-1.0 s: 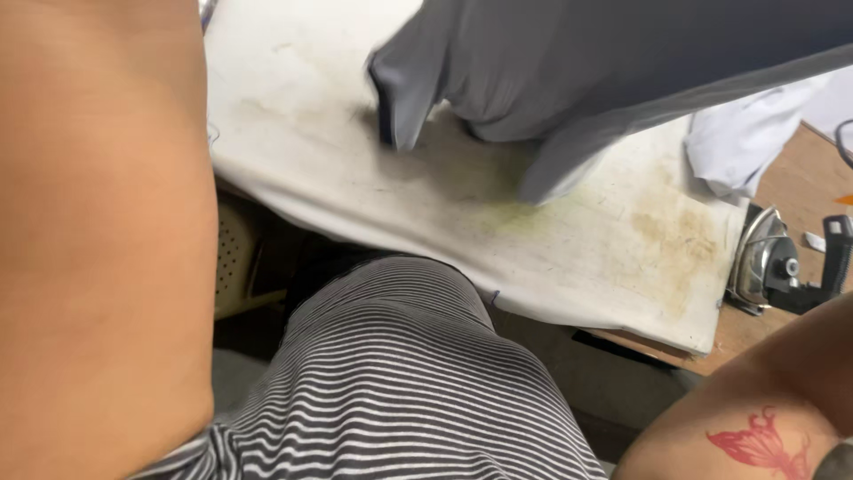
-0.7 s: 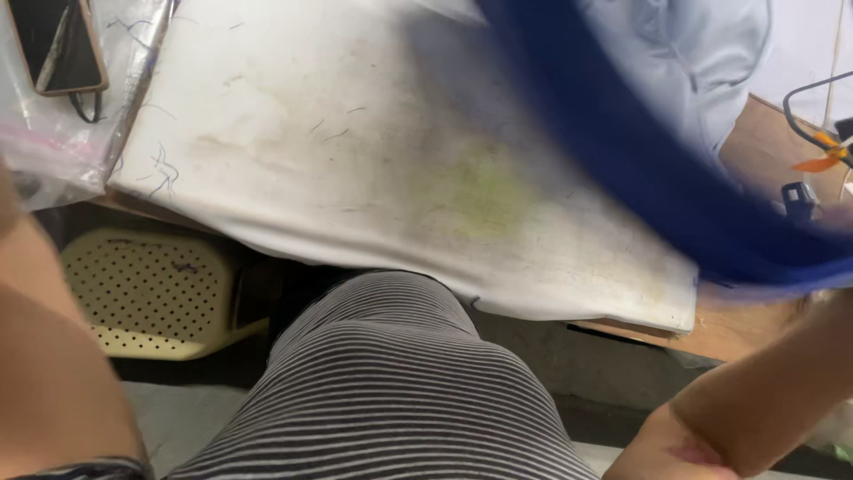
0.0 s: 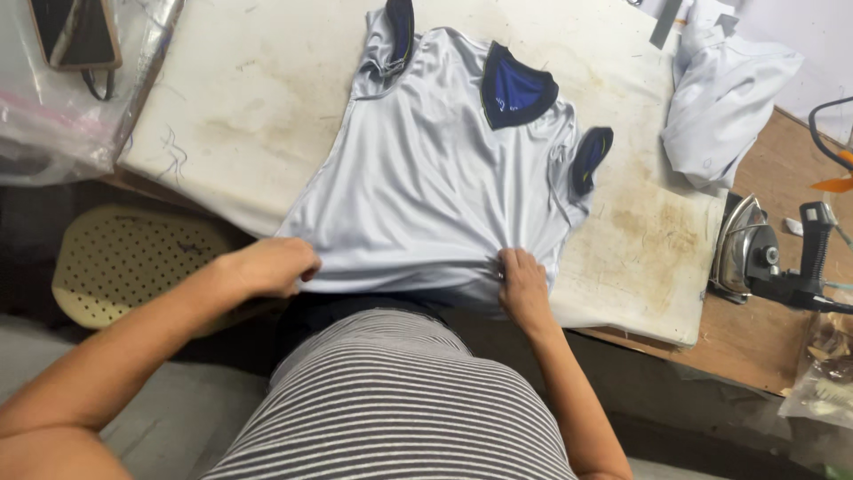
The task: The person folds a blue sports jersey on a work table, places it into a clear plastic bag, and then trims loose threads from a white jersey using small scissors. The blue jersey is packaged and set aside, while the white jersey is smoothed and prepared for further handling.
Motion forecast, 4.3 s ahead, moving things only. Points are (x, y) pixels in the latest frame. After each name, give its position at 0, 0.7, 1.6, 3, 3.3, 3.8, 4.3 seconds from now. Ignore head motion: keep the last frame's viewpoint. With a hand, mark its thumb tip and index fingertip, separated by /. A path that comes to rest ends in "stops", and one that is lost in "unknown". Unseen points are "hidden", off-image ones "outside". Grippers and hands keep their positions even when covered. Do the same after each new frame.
white jersey with navy trim: (446, 180) (448, 178) (457, 210) stops
small thread scissors: hidden hidden (438, 183) (465, 170) (474, 145) hidden hidden
left hand: (292, 282)/(305, 277) (420, 98)/(420, 88) (423, 189)/(422, 188) (436, 177)/(452, 137) (444, 175)/(434, 139) (439, 164)/(451, 144) (441, 167)/(455, 147)
right hand: (511, 277)/(502, 255) (423, 63)/(434, 76) (442, 190)/(453, 185) (448, 168)/(449, 165) (462, 160)/(464, 166) (468, 161)/(464, 174) (462, 159)/(461, 173)

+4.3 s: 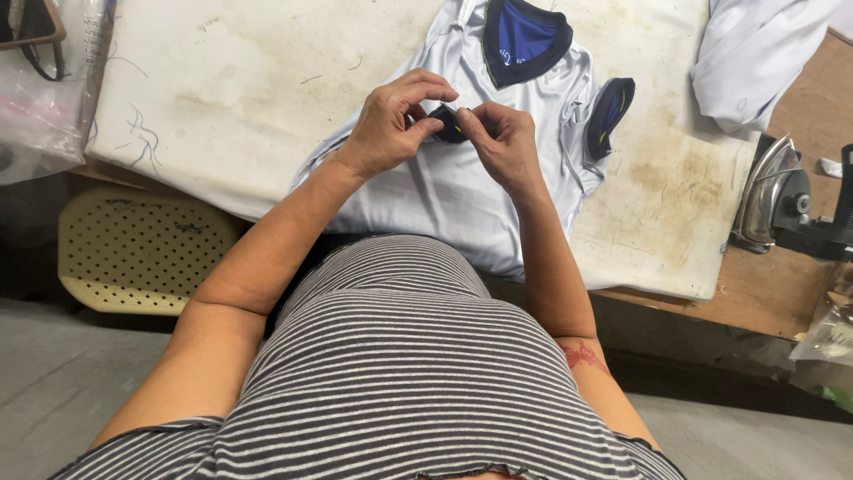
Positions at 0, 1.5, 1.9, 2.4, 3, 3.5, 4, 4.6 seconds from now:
white jersey with navy trim: (456, 171) (455, 141) (462, 160) (434, 152) (429, 154) (425, 154) (427, 156) (437, 149)
small thread scissors: hidden (460, 173) (541, 184) (536, 143) (496, 77) (457, 10) (511, 9) (542, 23)
left hand: (440, 124)/(454, 100) (385, 149)/(392, 152) (335, 119)/(342, 120) (352, 49)/(366, 30) outside outside outside outside
right hand: (462, 113)/(462, 128) (468, 183)/(468, 173) (524, 190)/(527, 184) (528, 131)/(528, 132) (456, 53)/(453, 70) outside/(459, 2) outside/(505, 0) outside/(533, 2)

